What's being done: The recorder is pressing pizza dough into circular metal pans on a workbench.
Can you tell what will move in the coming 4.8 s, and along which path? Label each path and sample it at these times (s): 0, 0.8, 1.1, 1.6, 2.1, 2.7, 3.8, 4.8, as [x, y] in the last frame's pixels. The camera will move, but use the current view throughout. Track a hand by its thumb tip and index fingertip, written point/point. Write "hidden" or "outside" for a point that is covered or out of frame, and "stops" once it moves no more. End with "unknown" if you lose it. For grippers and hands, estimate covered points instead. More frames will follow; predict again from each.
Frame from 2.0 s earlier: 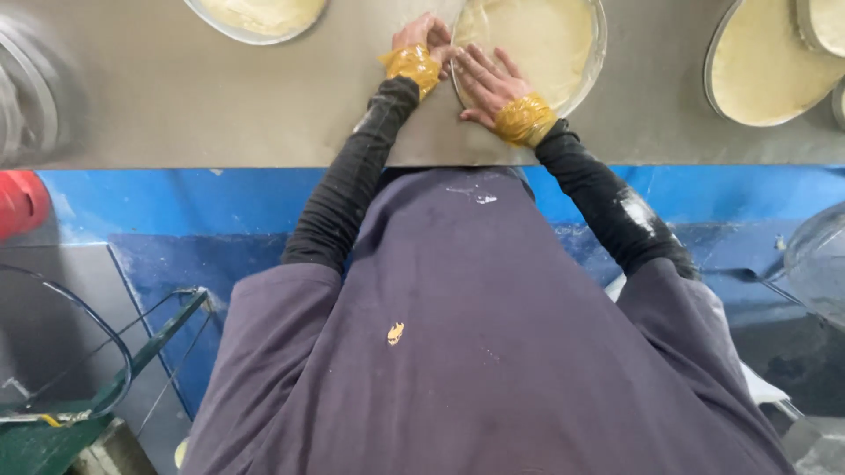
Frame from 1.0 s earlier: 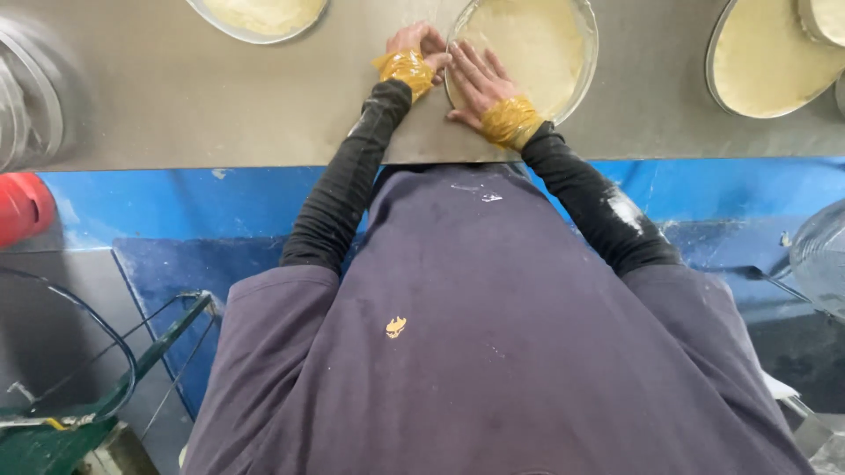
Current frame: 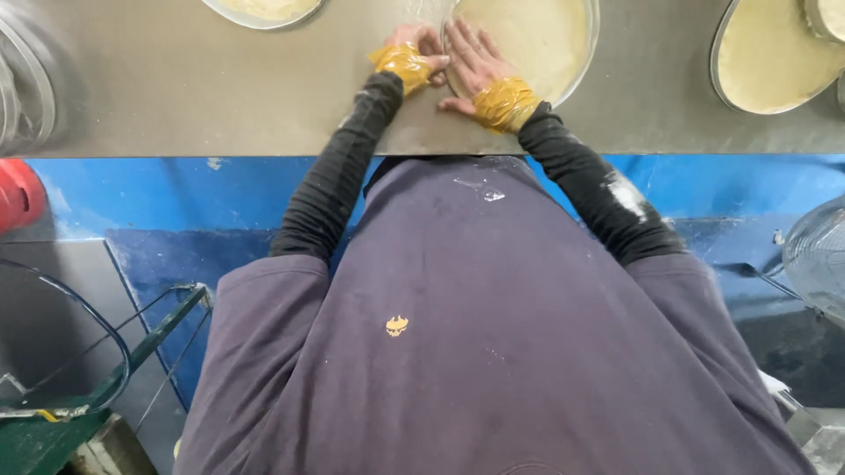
right hand: [442, 103]/[449, 35] [447, 116]/[446, 57] [440, 91]/[445, 31] [451, 125]/[445, 61] [436, 102]/[446, 30] [440, 80]/[444, 32] [439, 73]/[439, 30] [458, 35]/[463, 17]

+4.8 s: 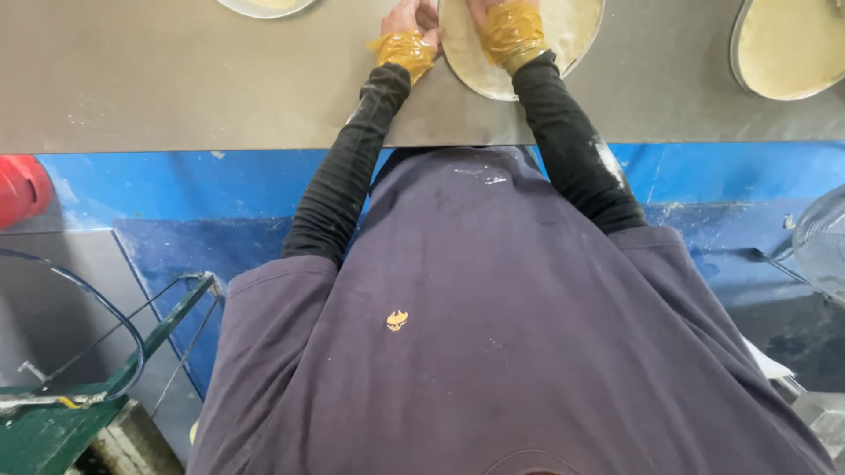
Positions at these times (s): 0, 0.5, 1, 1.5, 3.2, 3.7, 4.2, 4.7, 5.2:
round metal pan with pizza dough: [522, 22] [525, 24] [522, 25] [521, 22] [556, 14] [565, 53] [767, 65] [818, 66] outside
left hand: [439, 35]/[434, 22] [456, 29]/[437, 14] [443, 31]/[431, 17] [443, 30]/[432, 18] unknown
right hand: [464, 23]/[469, 4] [454, 44]/outside [476, 13]/outside outside/[511, 5] [605, 19]/[610, 15] [607, 34]/[609, 2] [779, 112]/[807, 90] [807, 130]/outside [836, 103]/outside

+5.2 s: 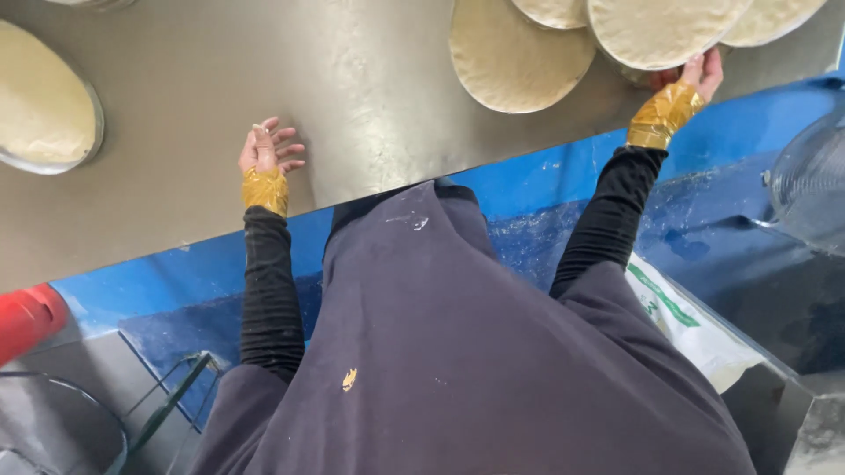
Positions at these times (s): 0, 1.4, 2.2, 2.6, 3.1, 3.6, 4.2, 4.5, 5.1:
round metal pan with pizza dough: [667, 8] [578, 61] hidden hidden hidden hidden hidden hidden hidden
round metal pan with pizza dough: [34, 98] [243, 151] [228, 166] [226, 155] [242, 150] [244, 150] [230, 147] [246, 139] [225, 147]
left hand: [256, 125]/[274, 121] [274, 125]/[265, 102] [270, 124]/[263, 122] [276, 130]/[268, 125] [275, 121]/[266, 123] [269, 123]/[260, 125] [269, 130]/[260, 129] [279, 128]/[266, 128] [267, 132]/[257, 132]
right hand: [703, 59]/[716, 45] [298, 189]/[276, 141] [286, 203]/[267, 148] [275, 199]/[256, 136] [272, 190]/[255, 134] [283, 189]/[263, 140] [289, 191]/[268, 149] [269, 162]/[254, 118] [263, 170]/[244, 125]

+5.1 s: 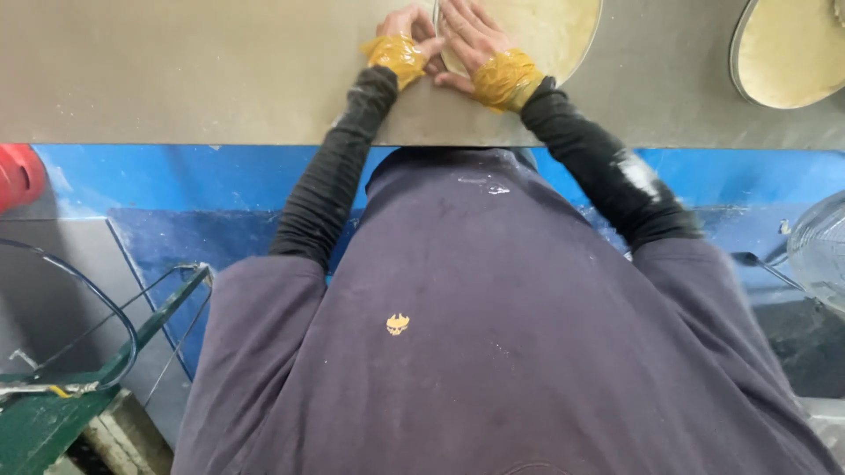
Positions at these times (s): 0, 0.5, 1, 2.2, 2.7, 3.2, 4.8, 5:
left hand: [439, 40]/[428, 37] [438, 32]/[428, 27] [435, 23]/[422, 18] [436, 29]/[426, 20] [434, 28]/[426, 15] [449, 31]/[429, 19] [430, 22]/[409, 4] [520, 28]/outside
right hand: [439, 80]/[441, 19] [438, 80]/[441, 19] [444, 101]/[439, 35] [441, 39]/[447, 0] [463, 6]/[468, 2] [436, 29]/outside [564, 2]/outside [602, 15]/[604, 16]

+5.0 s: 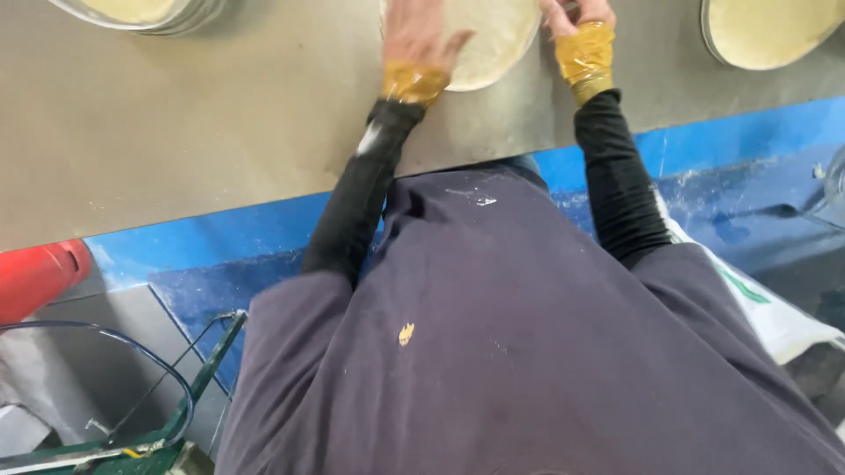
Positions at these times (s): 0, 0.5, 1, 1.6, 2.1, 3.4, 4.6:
round metal pan with pizza dough: [461, 21] [480, 31] [516, 69] outside outside outside hidden
round metal pan with pizza dough: [125, 4] [125, 4] [125, 4] [125, 4] [125, 4] hidden [531, 56]
left hand: [472, 31]/outside [517, 62]/outside [446, 59]/[437, 46] [473, 36]/[475, 22] [271, 99]/[281, 94] unknown
right hand: [548, 1]/[551, 1] [548, 39]/[562, 2] [600, 60]/[602, 47] outside [748, 17]/outside [638, 28]/[644, 7] [456, 96]/[453, 43]

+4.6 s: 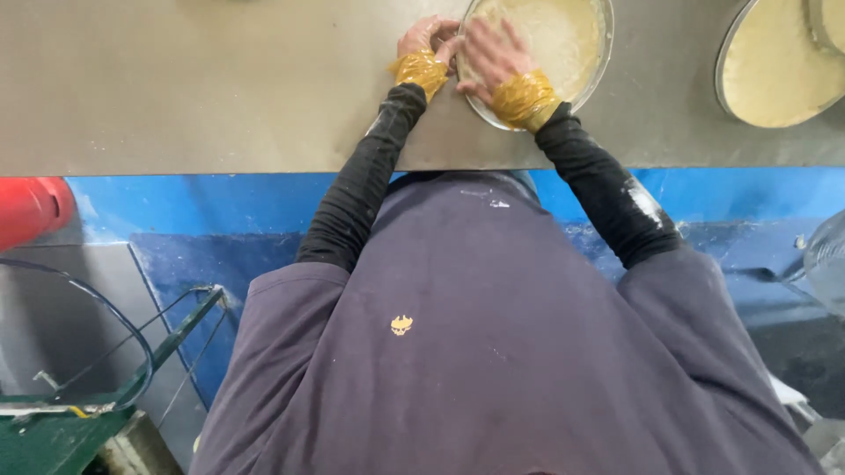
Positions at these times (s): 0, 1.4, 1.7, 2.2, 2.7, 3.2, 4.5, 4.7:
round metal pan with pizza dough: [533, 50] [514, 37] [520, 32] [523, 34] [516, 27] [504, 35] [489, 37] [491, 44]
left hand: [459, 40]/[456, 25] [447, 44]/[439, 32] [448, 42]/[436, 24] [448, 44]/[438, 26] [441, 49]/[433, 28] [434, 38]/[425, 21] [437, 59]/[426, 46] [434, 54]/[426, 39]
right hand: [456, 91]/[463, 38] [443, 106]/[448, 46] [436, 93]/[449, 20] [442, 80]/[450, 25] [442, 97]/[442, 42] [445, 95]/[442, 50] [442, 114]/[439, 64] [438, 105]/[437, 55]

